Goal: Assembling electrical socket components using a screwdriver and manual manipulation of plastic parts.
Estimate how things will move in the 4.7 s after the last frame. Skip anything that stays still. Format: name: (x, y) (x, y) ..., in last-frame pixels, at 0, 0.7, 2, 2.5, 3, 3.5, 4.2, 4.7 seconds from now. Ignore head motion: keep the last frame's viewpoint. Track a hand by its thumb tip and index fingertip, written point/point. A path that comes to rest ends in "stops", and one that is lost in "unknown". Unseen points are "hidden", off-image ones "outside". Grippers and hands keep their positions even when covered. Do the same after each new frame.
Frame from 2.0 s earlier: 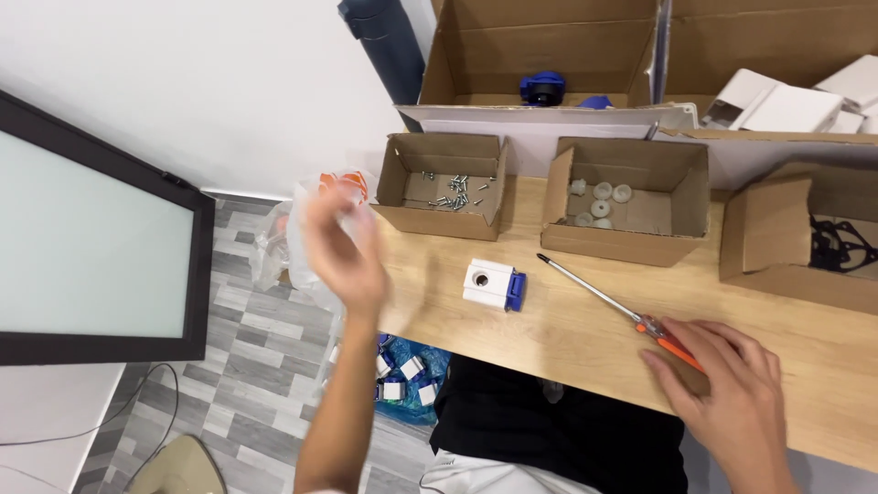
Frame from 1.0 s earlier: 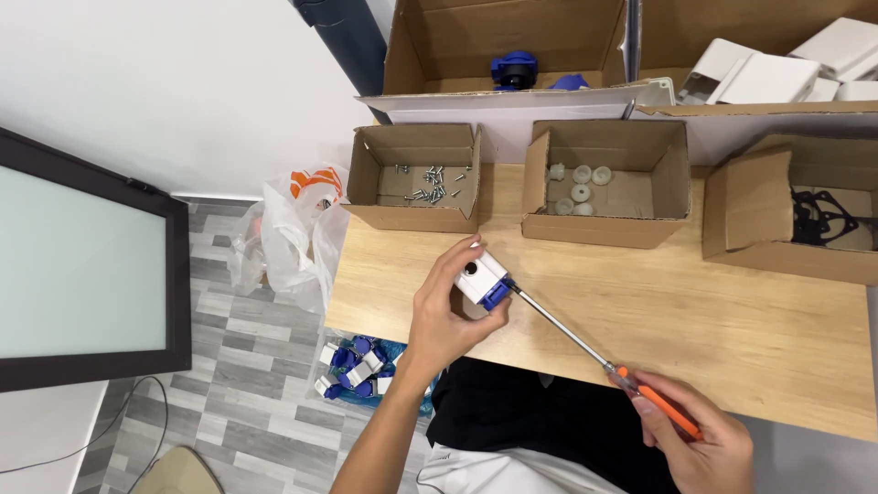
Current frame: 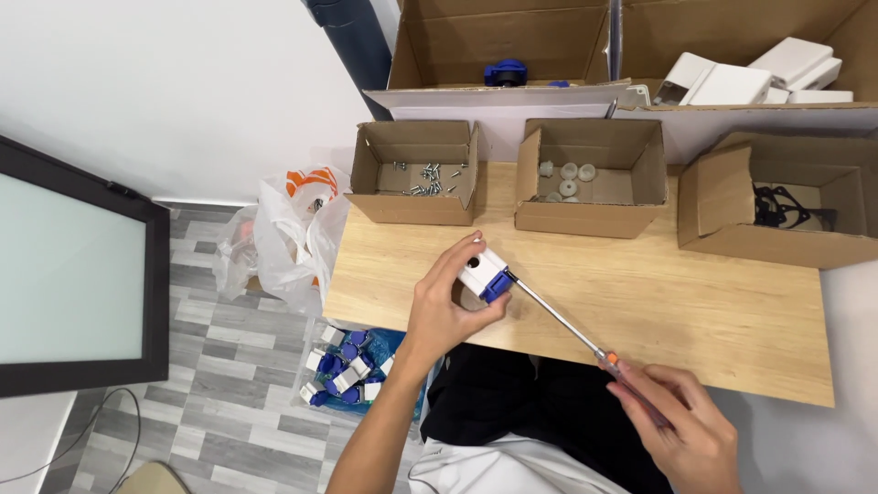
white and blue electrical socket: (486, 274) (483, 261) (480, 257) (480, 257) (482, 261) (490, 260) (481, 260) (478, 261)
orange-handled screwdriver: (598, 354) (609, 326) (617, 320) stops
left hand: (508, 297)/(486, 246) (507, 279)/(478, 234) (506, 283)/(474, 234) (506, 281)/(474, 233) (507, 284)/(476, 235) (512, 283)/(484, 233) (505, 283)/(475, 233) (503, 283)/(473, 234)
right hand: (620, 384)/(625, 362) (637, 359)/(642, 337) (658, 358)/(659, 333) (666, 346)/(656, 325) (676, 341)/(654, 329) (651, 354)/(665, 325) (644, 365)/(658, 341) (647, 355)/(664, 338)

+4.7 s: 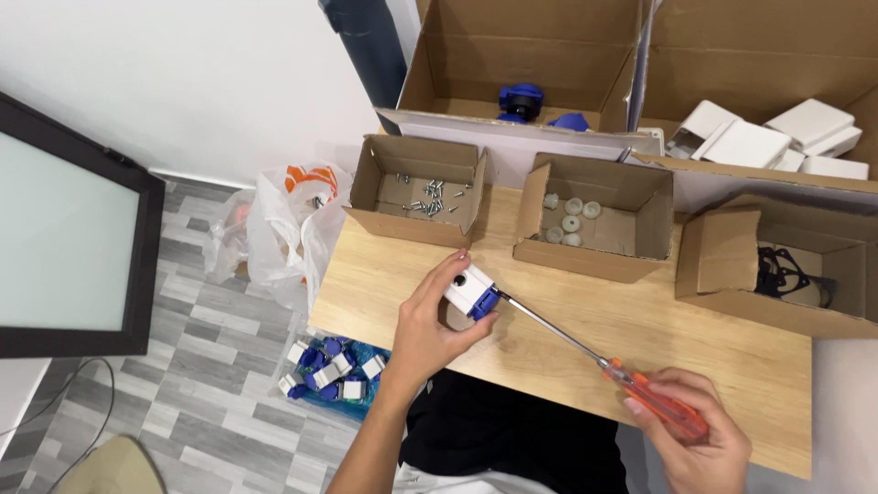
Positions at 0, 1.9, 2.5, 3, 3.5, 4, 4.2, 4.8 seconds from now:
white and blue electrical socket: (472, 291) (459, 286) (459, 286) (459, 286) (459, 286) (479, 311) (483, 311) (487, 314)
orange-handled screwdriver: (604, 364) (631, 361) (630, 367) (650, 363) (660, 370) (660, 391) (657, 391) (630, 385)
left hand: (494, 314)/(470, 261) outside/(386, 491) (506, 298)/(521, 290) (441, 258)/(445, 258) (442, 258)/(452, 239) (501, 314)/(507, 281) (503, 298)/(508, 288) (516, 354)/(516, 301)
right hand: (630, 403)/(649, 388) (675, 416)/(687, 409) (665, 418)/(683, 411) (683, 418)/(703, 413) (696, 422)/(711, 418) (741, 423)/(748, 412) (736, 426)/(745, 414) (702, 413)/(712, 404)

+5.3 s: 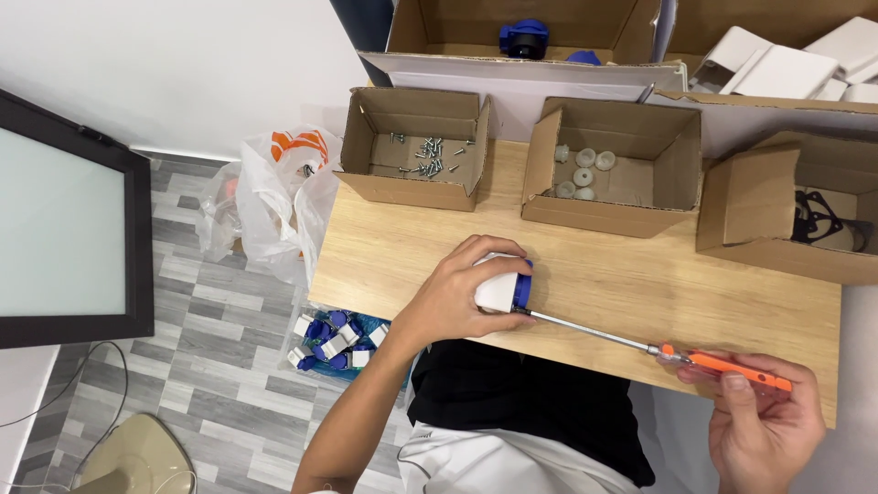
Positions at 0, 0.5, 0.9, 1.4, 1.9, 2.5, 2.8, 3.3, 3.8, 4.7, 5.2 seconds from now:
right hand: (733, 374)/(744, 363) (733, 369)/(737, 360) (731, 367)/(732, 362) (731, 368)/(727, 369) (717, 339)/(698, 389) (710, 351)/(705, 373) (709, 386)/(728, 356) (707, 363)/(693, 351) (685, 390)/(709, 333) (719, 347)/(690, 366) (699, 389)/(721, 377)

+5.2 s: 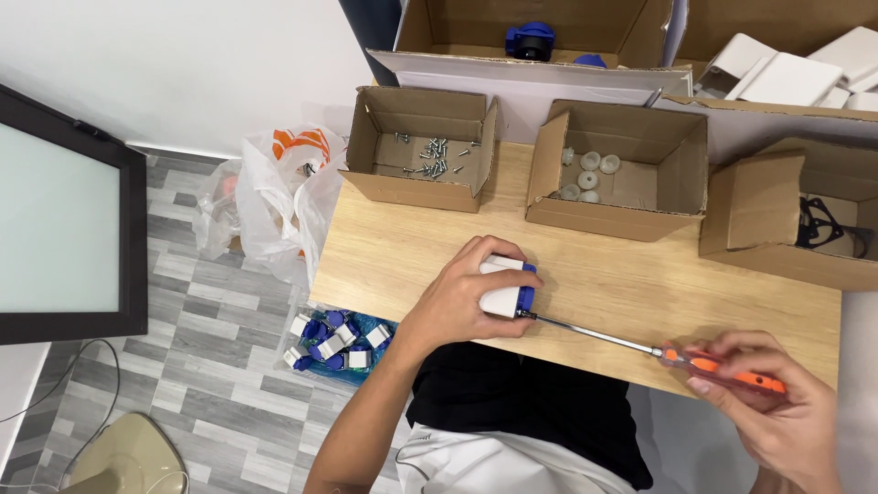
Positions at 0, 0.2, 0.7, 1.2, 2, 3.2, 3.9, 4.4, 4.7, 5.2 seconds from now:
orange-handled screwdriver: (654, 351) (650, 355) (657, 350) (656, 352) (660, 356) (673, 346) (667, 348) (689, 361) (684, 354) (710, 349)
left hand: (536, 321)/(539, 283) (536, 321)/(539, 283) (538, 318)/(539, 282) (536, 318)/(539, 282) (532, 318)/(541, 283) (545, 320)/(545, 284) (535, 316)/(542, 282) (545, 324)/(542, 279) (549, 325)/(554, 297) (454, 161)/(465, 123)
right hand: (698, 392)/(719, 381) (721, 353)/(689, 369) (708, 390)/(726, 402) (706, 382)/(715, 357) (703, 397)/(736, 362) (735, 367)/(745, 349) (725, 374)/(734, 354) (747, 399)/(785, 441) (740, 398)/(777, 434) (757, 395)/(810, 427)

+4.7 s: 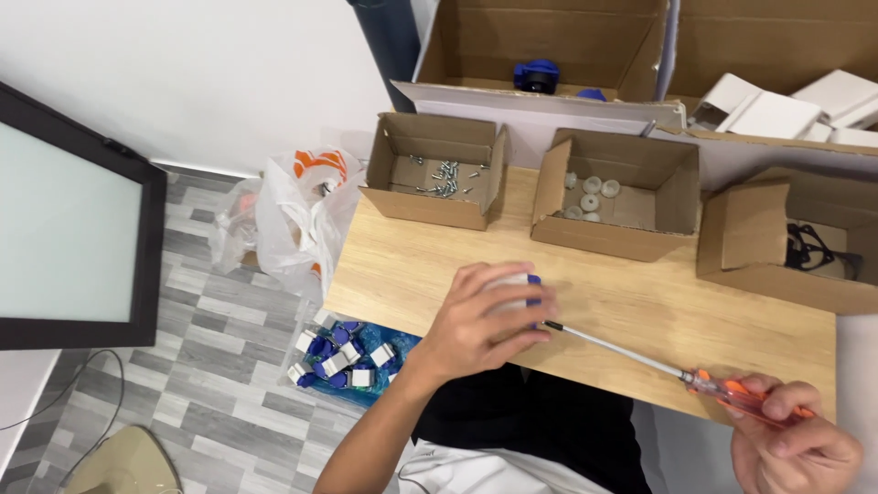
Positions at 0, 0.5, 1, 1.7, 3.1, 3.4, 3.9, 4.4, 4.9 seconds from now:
orange-handled screwdriver: (682, 375) (708, 372) (709, 360) (678, 359) (666, 366) stops
left hand: (550, 338)/(554, 310) (465, 182)/(476, 149) (533, 327)/(541, 264) (555, 336)/(557, 277) (548, 336)/(550, 292) stops
right hand: (737, 419)/(773, 455) (755, 420)/(807, 451) (788, 407)/(819, 388) (764, 396)/(786, 380) (736, 384)/(729, 378) (725, 408)/(746, 385) (727, 395)/(720, 373) (737, 390)/(710, 363) (718, 405)/(726, 400)

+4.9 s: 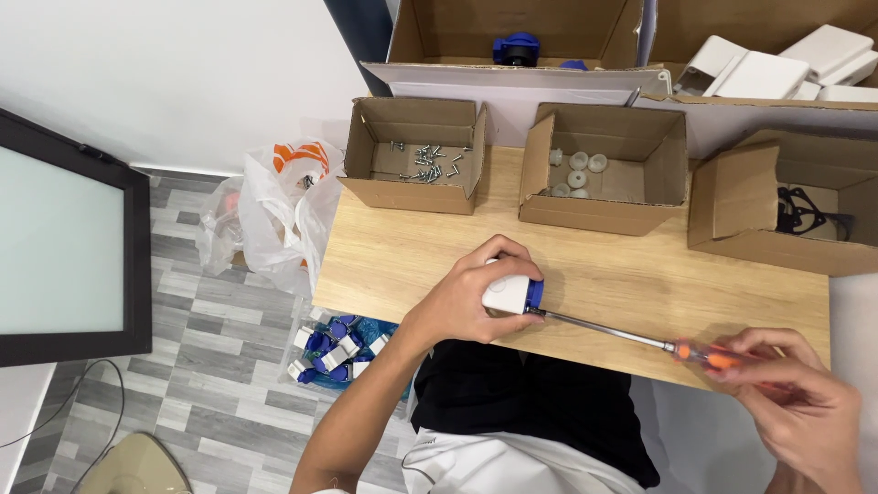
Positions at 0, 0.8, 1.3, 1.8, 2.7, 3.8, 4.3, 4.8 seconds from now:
right hand: (717, 379)/(725, 374) (713, 382)/(723, 386) (723, 360)/(704, 351) (711, 383)/(726, 344) (734, 359)/(720, 337) (717, 378)/(722, 352) (735, 359)/(717, 330) (721, 384)/(743, 369)

